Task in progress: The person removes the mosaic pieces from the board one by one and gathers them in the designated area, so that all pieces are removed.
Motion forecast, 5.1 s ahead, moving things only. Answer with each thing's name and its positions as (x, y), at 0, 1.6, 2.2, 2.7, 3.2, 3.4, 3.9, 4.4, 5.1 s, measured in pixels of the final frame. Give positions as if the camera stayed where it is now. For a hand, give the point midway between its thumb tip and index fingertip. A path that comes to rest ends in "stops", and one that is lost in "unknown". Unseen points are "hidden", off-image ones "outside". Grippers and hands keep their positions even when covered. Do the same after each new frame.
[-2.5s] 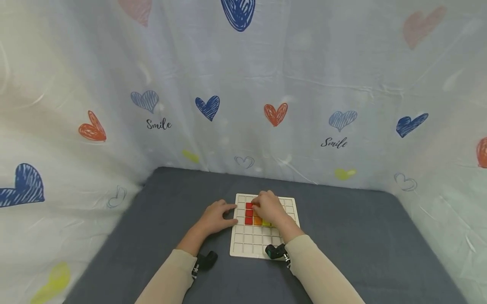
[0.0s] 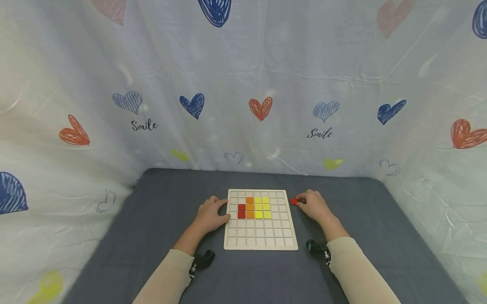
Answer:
orange square tile: (250, 200) (250, 200) (249, 200) (250, 194) (264, 190) (271, 190) (291, 191) (303, 199) (304, 202)
right hand: (295, 201) (251, 197) (249, 199) (250, 194) (264, 190) (272, 190) (291, 192) (304, 199) (305, 199)

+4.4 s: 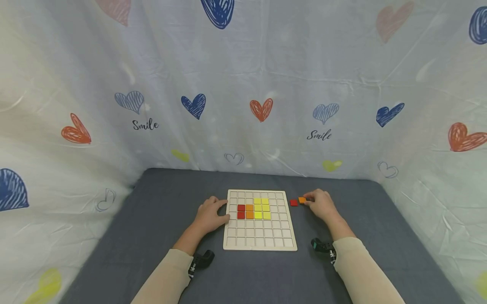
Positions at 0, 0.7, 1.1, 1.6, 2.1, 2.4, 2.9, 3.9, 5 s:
yellow square tile: (257, 201) (257, 201) (257, 201) (257, 201) (257, 201) (257, 201) (257, 200) (276, 192) (312, 199)
right hand: (304, 200) (304, 200) (293, 192) (275, 191) (260, 199) (257, 201) (256, 200) (278, 192) (313, 200)

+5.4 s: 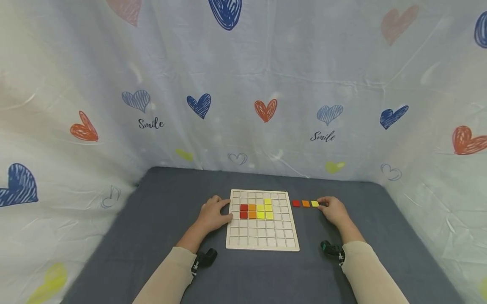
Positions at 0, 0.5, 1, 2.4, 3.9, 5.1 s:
yellow square tile: (267, 201) (267, 201) (267, 201) (268, 202) (282, 196) (326, 201)
right hand: (317, 204) (317, 201) (304, 193) (268, 201) (283, 196) (328, 201)

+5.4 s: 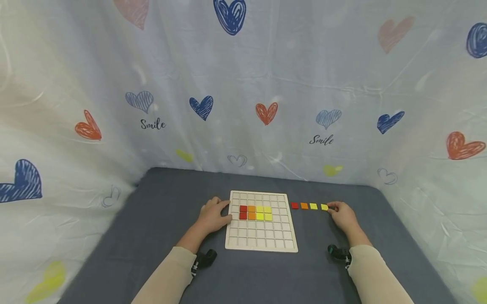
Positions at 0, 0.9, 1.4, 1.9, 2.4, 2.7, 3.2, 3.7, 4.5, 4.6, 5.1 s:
red square tile: (243, 209) (243, 209) (243, 209) (243, 209) (243, 211) (243, 212) (244, 211) (244, 210) (243, 210) (243, 209) (257, 199)
right hand: (327, 208) (294, 193) (263, 196) (244, 207) (245, 209) (243, 210) (243, 211) (243, 209) (243, 211) (243, 210) (256, 200)

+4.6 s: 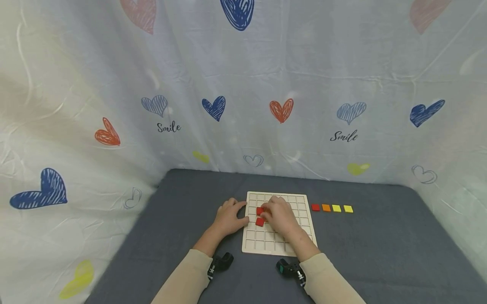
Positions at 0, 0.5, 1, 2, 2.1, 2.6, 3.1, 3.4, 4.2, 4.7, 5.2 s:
red square tile: (259, 210) (273, 200) (301, 195) (317, 217) stops
red square tile: (260, 222) (260, 222) (260, 222) (260, 222) (260, 222) (260, 222) (260, 222) (260, 222) (260, 221) (268, 212) (292, 203)
right hand: (259, 212) (272, 202) (300, 197) (317, 217) (317, 216) (309, 203) (281, 204) (266, 212) (258, 223) (267, 214) (290, 205)

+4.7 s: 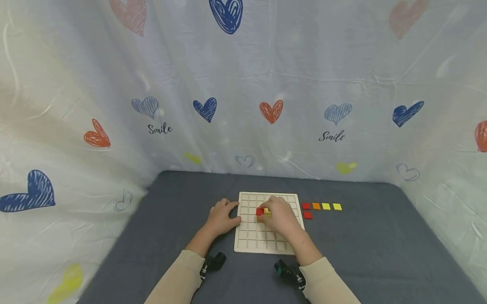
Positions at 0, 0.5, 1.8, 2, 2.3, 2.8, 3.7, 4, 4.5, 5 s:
red square tile: (259, 211) (282, 201) (310, 224) (309, 225) (309, 225) (309, 225) (309, 225) (309, 225) (309, 225) hidden
orange square tile: (261, 210) (261, 210) (261, 210) (261, 210) (261, 210) (261, 210) (260, 210) (260, 209) (261, 206) (276, 196)
right hand: (258, 214) (281, 203) (310, 226) (309, 223) (304, 212) (279, 204) (261, 211) (261, 209) (262, 206) (278, 197)

